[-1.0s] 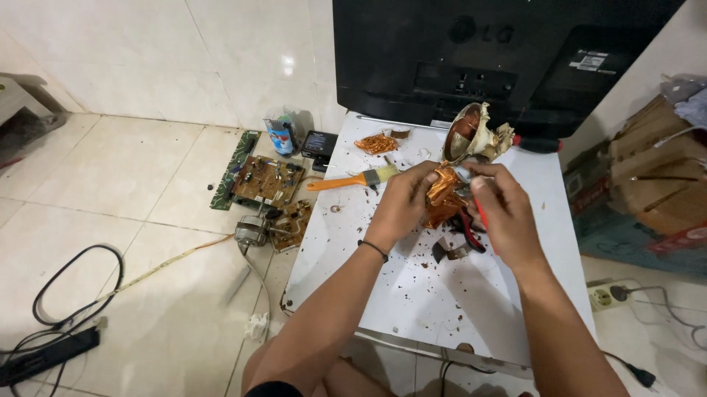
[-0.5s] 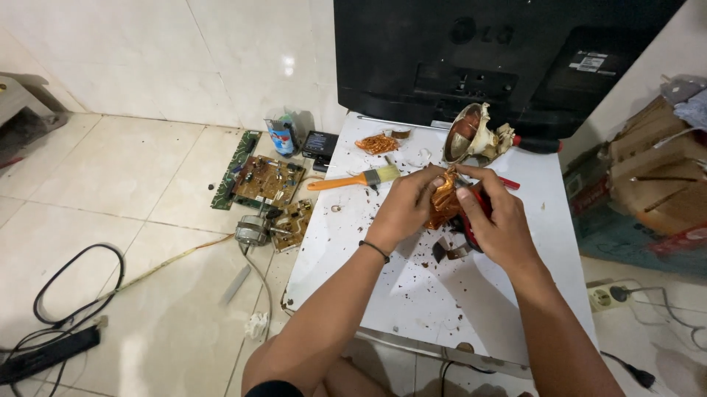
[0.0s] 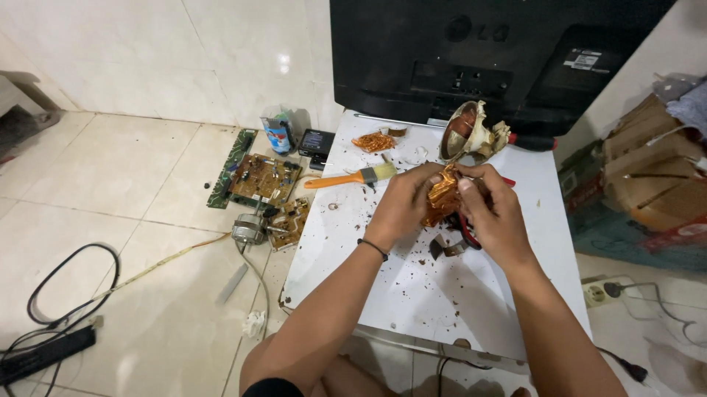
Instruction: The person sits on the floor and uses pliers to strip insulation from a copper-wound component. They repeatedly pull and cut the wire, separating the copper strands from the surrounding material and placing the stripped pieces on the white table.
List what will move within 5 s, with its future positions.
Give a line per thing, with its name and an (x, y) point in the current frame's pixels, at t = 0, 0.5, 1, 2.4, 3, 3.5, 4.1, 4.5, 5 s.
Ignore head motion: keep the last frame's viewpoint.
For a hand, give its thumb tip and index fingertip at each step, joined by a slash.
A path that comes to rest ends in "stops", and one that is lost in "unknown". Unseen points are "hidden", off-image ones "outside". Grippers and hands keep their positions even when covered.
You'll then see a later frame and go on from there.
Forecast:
copper wire coil bundle: (443, 185) (438, 182) (415, 163) (437, 174) (439, 178) (440, 180) stops
red utility knife: (493, 206) (513, 212) hidden (462, 185) (466, 187) stops
left hand: (434, 178)/(448, 170) (425, 171)/(442, 169) (401, 156)/(410, 150) (426, 170)/(436, 167) (429, 175)/(441, 167) (433, 177)/(443, 170) (432, 175)/(442, 185) (434, 182)/(443, 179) (433, 178)/(445, 177)
right hand: (464, 182)/(453, 176) (514, 167)/(503, 161) (481, 180)/(472, 178) (442, 182)/(447, 166) (446, 183)/(452, 167) (447, 180)/(451, 172) (447, 182)/(454, 166) (449, 184)/(455, 174) (448, 185)/(454, 176)

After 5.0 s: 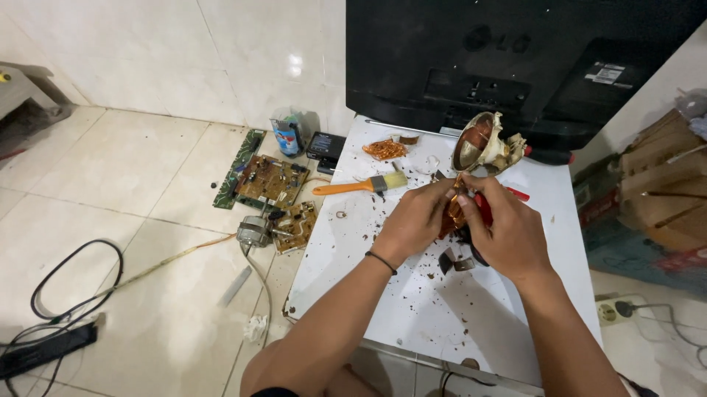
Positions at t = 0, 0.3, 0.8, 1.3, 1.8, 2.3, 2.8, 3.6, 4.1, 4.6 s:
copper wire coil bundle: (455, 200) (455, 202) (457, 199) (454, 199) (452, 198) (452, 198) (441, 183) (431, 173) (432, 177) (421, 169)
copper wire coil bundle: (449, 225) (449, 225) (449, 225) (449, 225) (449, 225) (449, 225) (449, 225) (449, 225) (454, 211) (465, 194)
red utility knife: (483, 206) (482, 207) (480, 207) (479, 207) (480, 206) (482, 208) (504, 201) (524, 261) (512, 271) (512, 271)
left hand: (447, 192)/(459, 191) (445, 198)/(459, 191) (443, 193)/(457, 190) (447, 192)/(457, 189) (447, 188)/(455, 186) (447, 190)/(456, 185) (427, 173)/(442, 174) (430, 164)/(436, 175) (430, 165)/(437, 173) (440, 166)/(429, 143)
right hand: (462, 200)/(469, 190) (462, 198)/(468, 189) (471, 191)/(468, 186) (460, 197)/(467, 189) (459, 196)/(465, 189) (460, 197)/(465, 189) (492, 184)/(488, 179) (498, 235)/(508, 212) (442, 217)/(449, 190) (475, 192)/(471, 177)

